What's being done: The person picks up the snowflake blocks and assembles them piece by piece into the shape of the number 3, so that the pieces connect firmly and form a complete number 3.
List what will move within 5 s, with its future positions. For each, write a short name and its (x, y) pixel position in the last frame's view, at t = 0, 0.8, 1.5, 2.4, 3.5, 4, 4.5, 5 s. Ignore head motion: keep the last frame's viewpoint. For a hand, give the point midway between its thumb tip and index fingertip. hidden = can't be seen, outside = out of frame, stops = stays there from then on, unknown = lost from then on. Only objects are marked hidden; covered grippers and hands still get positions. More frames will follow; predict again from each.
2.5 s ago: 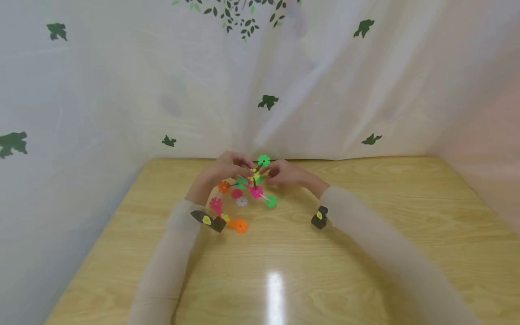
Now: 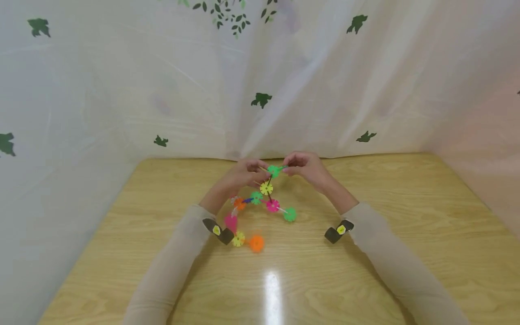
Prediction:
multicolored snowflake block assembly: (257, 198) (250, 199) (249, 198) (229, 194) (228, 196) (249, 196) (254, 195) (255, 196)
green snowflake block: (283, 168) (282, 171) (281, 172) (253, 163) (253, 166) (270, 163) (275, 162) (276, 163)
pink snowflake block: hidden hidden hidden hidden (258, 189) (285, 185) (288, 162) (290, 159)
left hand: (271, 172) (271, 171) (270, 172) (243, 166) (243, 168) (261, 167) (265, 166) (266, 166)
right hand: (283, 167) (285, 171) (283, 172) (269, 175) (259, 190) (284, 185) (290, 161) (291, 157)

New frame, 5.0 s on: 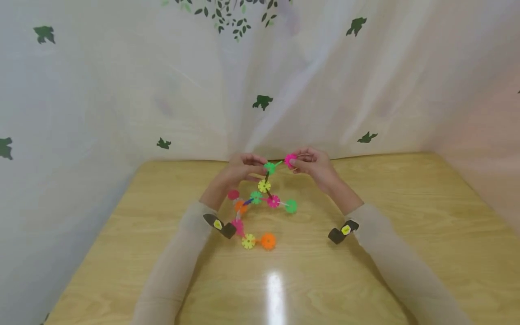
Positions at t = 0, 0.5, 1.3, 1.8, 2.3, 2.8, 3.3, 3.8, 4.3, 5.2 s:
multicolored snowflake block assembly: (257, 198) (257, 199) (257, 199) (259, 199) (259, 201) (256, 202) (246, 202) (223, 204) (212, 205) (224, 205)
green snowflake block: (278, 164) (280, 166) (281, 168) (281, 166) (280, 168) (279, 168) (265, 167) (240, 168) (232, 171) (245, 172)
pink snowflake block: (291, 161) (289, 161) (289, 162) (289, 161) (287, 163) (285, 163) (271, 161) (247, 162) (238, 166) (251, 167)
white snowflake block: (237, 202) (237, 202) (237, 202) (237, 202) (237, 202) (237, 202) (237, 202) (237, 202) (237, 202) (270, 194)
left hand: (268, 168) (270, 169) (271, 170) (272, 170) (272, 171) (270, 170) (256, 169) (233, 171) (224, 173) (238, 173)
right hand: (292, 158) (290, 159) (290, 160) (290, 160) (289, 160) (287, 160) (285, 163) (262, 182) (241, 198) (269, 195)

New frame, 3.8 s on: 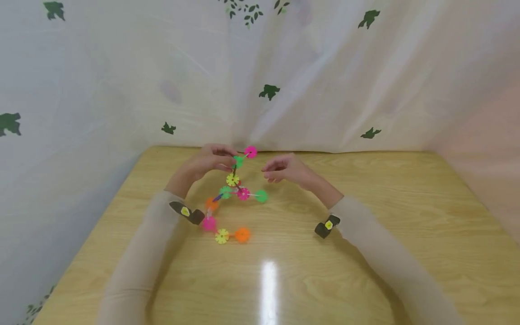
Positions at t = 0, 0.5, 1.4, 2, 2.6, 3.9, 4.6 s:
multicolored snowflake block assembly: (226, 192) (215, 193) (227, 193) (259, 187) (262, 190) (265, 203) (266, 204)
green snowflake block: (245, 158) (236, 161) (249, 162) (278, 155) (279, 156) (274, 166) (274, 166)
pink snowflake block: (251, 153) (243, 155) (255, 157) (284, 150) (285, 150) (279, 158) (279, 159)
white snowflake block: (239, 192) (239, 192) (273, 185) (296, 153) (296, 152) (288, 157) (287, 157)
left hand: (237, 160) (229, 162) (242, 163) (271, 157) (275, 156) stops
right hand: (266, 173) (244, 187) (272, 186) (296, 152) (296, 151) (288, 156) (289, 157)

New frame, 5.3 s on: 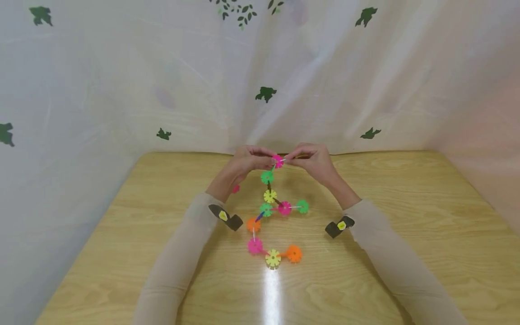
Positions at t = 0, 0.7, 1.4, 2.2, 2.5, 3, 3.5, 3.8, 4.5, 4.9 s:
multicolored snowflake block assembly: (266, 209) (262, 212) (232, 215) (222, 215) (226, 214) (237, 212) (254, 207) (256, 205) stops
green snowflake block: (273, 169) (268, 172) (235, 174) (227, 175) (235, 174) (248, 173) (264, 168) (266, 166) stops
pink snowflake block: (278, 162) (273, 164) (239, 166) (232, 166) (241, 167) (255, 167) (270, 161) (272, 160) stops
white snowflake block: (286, 160) (282, 162) (247, 163) (241, 164) (249, 165) (264, 165) (279, 160) (282, 158) stops
pink snowflake block: (236, 188) (236, 188) (236, 188) (242, 191) (254, 186) (277, 169) (291, 158) stops
left hand: (276, 159) (271, 161) (238, 162) (230, 164) (240, 164) (254, 163) (268, 159) (270, 157) stops
right hand: (286, 161) (281, 161) (254, 179) (243, 191) (256, 187) (277, 167) (293, 156) stops

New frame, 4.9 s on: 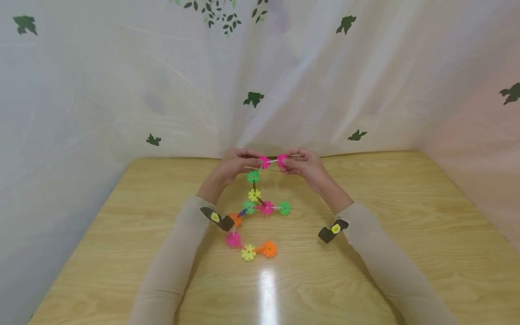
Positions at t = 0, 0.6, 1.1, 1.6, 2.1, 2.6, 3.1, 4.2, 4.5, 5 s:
multicolored snowflake block assembly: (249, 208) (251, 208) (251, 208) (252, 208) (251, 209) (248, 213) (250, 212) (262, 192) stops
green snowflake block: (259, 170) (261, 170) (262, 169) (262, 169) (261, 170) (261, 176) (262, 174) (279, 156) (279, 159) (294, 171)
pink snowflake block: (265, 162) (267, 164) (268, 163) (267, 163) (267, 163) (267, 168) (268, 167) (286, 151) (286, 153) (302, 169)
white snowflake block: (273, 162) (276, 163) (276, 162) (275, 161) (275, 162) (276, 168) (276, 167) (295, 153) (296, 154) (309, 172)
pink snowflake block: (283, 162) (286, 162) (285, 161) (284, 160) (284, 161) (284, 168) (285, 167) (304, 154) (305, 156) (316, 175)
left hand: (263, 160) (266, 161) (266, 160) (266, 160) (265, 162) (266, 165) (263, 161) (245, 189) (248, 197) (251, 190)
right hand: (285, 159) (287, 159) (286, 159) (285, 158) (285, 160) (283, 165) (285, 164) (303, 149) (304, 152) (316, 177)

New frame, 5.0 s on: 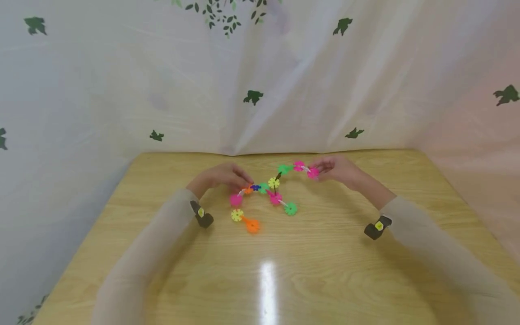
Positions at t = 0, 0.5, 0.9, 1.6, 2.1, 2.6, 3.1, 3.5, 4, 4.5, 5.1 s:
multicolored snowflake block assembly: (264, 189) (268, 187) (268, 188) (268, 186) (269, 187) (274, 185) stops
green snowflake block: (292, 168) (302, 180) (303, 184) (302, 183) (304, 184) (308, 193) (306, 204) stops
pink snowflake block: (299, 166) (309, 183) (310, 187) (309, 187) (311, 188) (313, 199) (308, 212) stops
white snowflake block: (306, 169) (314, 189) (315, 191) (314, 192) (316, 193) (313, 206) (305, 219) stops
pink snowflake block: (313, 172) (319, 195) (319, 199) (318, 199) (320, 201) (313, 214) (301, 226) (301, 227) (301, 226) (301, 226) (297, 227)
left hand: (250, 186) (257, 179) (255, 174) (239, 187) (243, 188) (250, 178) (258, 171) (252, 167) (239, 181) (241, 188) (240, 186)
right hand: (313, 174) (319, 196) (320, 198) (312, 184) (312, 188) (314, 200) (310, 214) (313, 205) (304, 195) (302, 197) (300, 198)

